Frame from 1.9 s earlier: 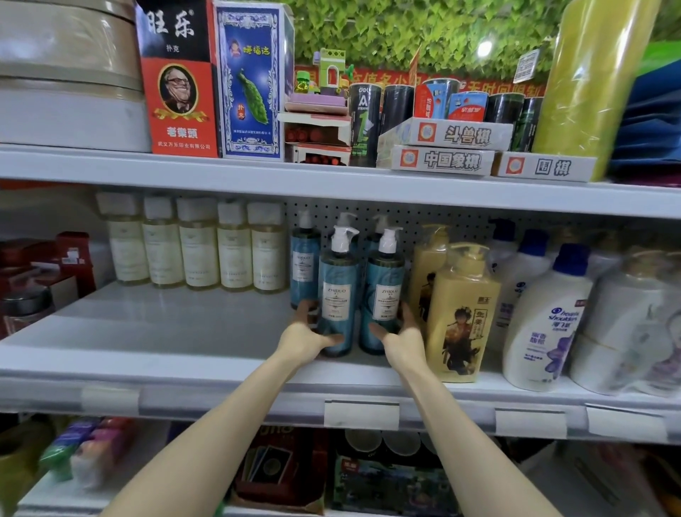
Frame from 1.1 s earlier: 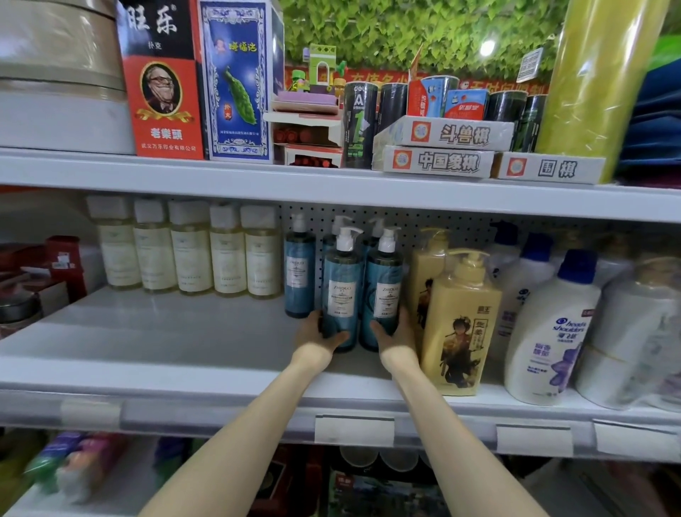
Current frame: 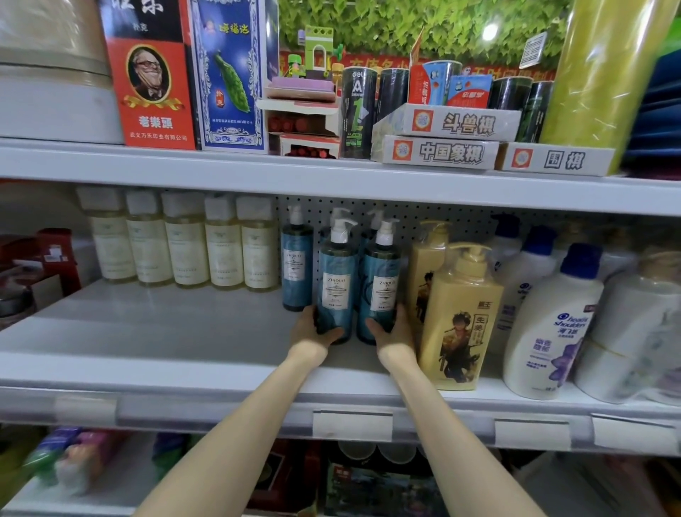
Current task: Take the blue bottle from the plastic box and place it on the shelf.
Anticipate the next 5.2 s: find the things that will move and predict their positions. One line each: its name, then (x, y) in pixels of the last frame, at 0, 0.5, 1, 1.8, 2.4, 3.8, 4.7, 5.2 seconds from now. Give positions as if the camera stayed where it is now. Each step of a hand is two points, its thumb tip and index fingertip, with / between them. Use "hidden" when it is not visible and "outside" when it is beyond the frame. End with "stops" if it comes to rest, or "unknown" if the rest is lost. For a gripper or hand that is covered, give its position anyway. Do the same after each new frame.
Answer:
left hand: (343, 329)/(322, 308) (331, 326)/(303, 301) (331, 342)/(307, 317) outside outside outside outside outside
right hand: (367, 316)/(396, 296) (363, 310)/(396, 290) (373, 327)/(399, 309) outside outside outside outside outside/(361, 502)

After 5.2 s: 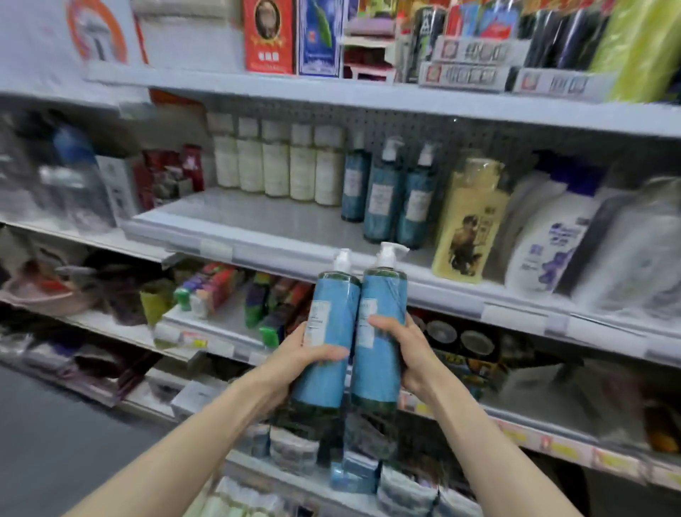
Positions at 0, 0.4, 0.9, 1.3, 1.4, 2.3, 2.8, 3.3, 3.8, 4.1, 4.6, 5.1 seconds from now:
blue pump bottle: (328, 339) (326, 229) (321, 209) (329, 210) (327, 209) (330, 212) (333, 212) (343, 207) (350, 204) (352, 203) (348, 192) (348, 192)
blue pump bottle: (380, 335) (369, 223) (346, 203) (353, 209) (356, 211) (364, 215) (364, 215) (365, 215) (365, 216) (363, 216) (349, 213) (337, 210)
left hand: (348, 361)/(345, 327) (342, 237)/(333, 217) (324, 218)/(313, 199) (326, 221)/(328, 195) (322, 216)/(326, 196) (327, 232)/(317, 208) (325, 237)/(316, 211) (331, 235)/(324, 212) (339, 230)/(332, 209) (340, 229)/(333, 208) (323, 215)/(325, 213) (323, 222)/(321, 217)
right hand: (366, 321)/(368, 306) (356, 209)/(368, 199) (340, 201)/(360, 183) (348, 204)/(369, 187) (351, 206)/(372, 188) (348, 228)/(375, 209) (349, 236)/(374, 218) (349, 240)/(376, 220) (350, 240)/(376, 221) (350, 239)/(374, 220) (335, 235)/(361, 217) (331, 237)/(344, 221)

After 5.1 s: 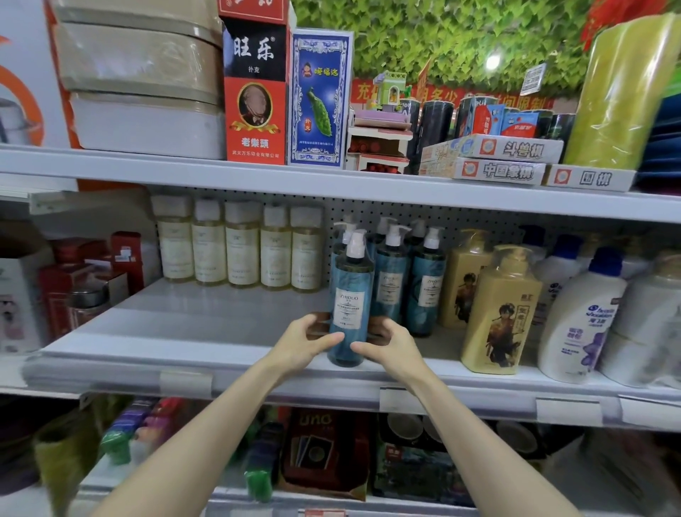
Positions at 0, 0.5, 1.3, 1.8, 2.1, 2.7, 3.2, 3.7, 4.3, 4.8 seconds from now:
blue pump bottle: (350, 308) (345, 309) (347, 309) (336, 307) stops
left hand: (345, 330)/(323, 314) (337, 332)/(330, 316) (341, 338)/(329, 323) (376, 377)/(356, 357) (418, 492)/(393, 465) outside outside outside outside outside
right hand: (349, 344)/(358, 318) (346, 343)/(352, 318) (353, 344)/(363, 314) (413, 372)/(414, 355) (457, 474)/(452, 454) outside outside outside outside outside

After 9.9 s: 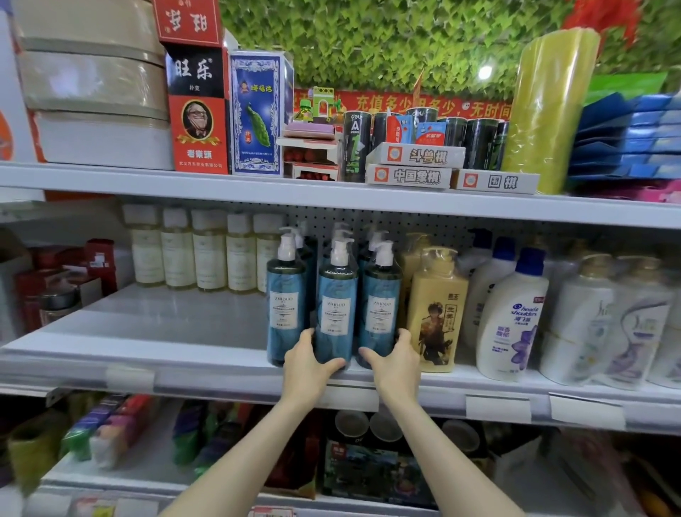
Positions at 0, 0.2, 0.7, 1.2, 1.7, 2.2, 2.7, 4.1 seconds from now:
left hand: (345, 357)/(316, 326) (347, 357)/(317, 329) (346, 357)/(322, 334) (346, 357)/(318, 331) (344, 355)/(318, 332) (344, 356)/(319, 333) (338, 348)/(311, 328) outside
right hand: (362, 346)/(393, 330) (363, 348)/(391, 328) (369, 348)/(394, 329) (367, 348)/(392, 331) (367, 349)/(390, 333) (367, 349)/(392, 333) (375, 341)/(395, 328) outside

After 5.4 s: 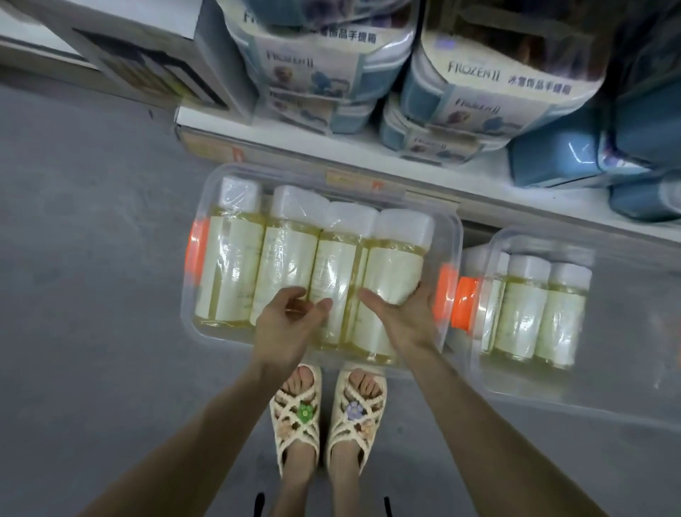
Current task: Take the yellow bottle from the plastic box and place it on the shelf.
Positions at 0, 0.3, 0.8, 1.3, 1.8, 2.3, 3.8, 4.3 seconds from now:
yellow bottle with white cap: (337, 277) (341, 277) (345, 276) (359, 323) hidden hidden hidden hidden
yellow bottle with white cap: (388, 286) (403, 293) (430, 306) (462, 344) hidden hidden hidden hidden
left hand: (328, 298)/(308, 286) (338, 301)/(311, 284) (373, 306)/(314, 283) (380, 374)/(360, 348) unknown
right hand: (353, 281)/(405, 280) (375, 300)/(407, 286) (401, 315)/(431, 298) (424, 357)/(460, 324) unknown

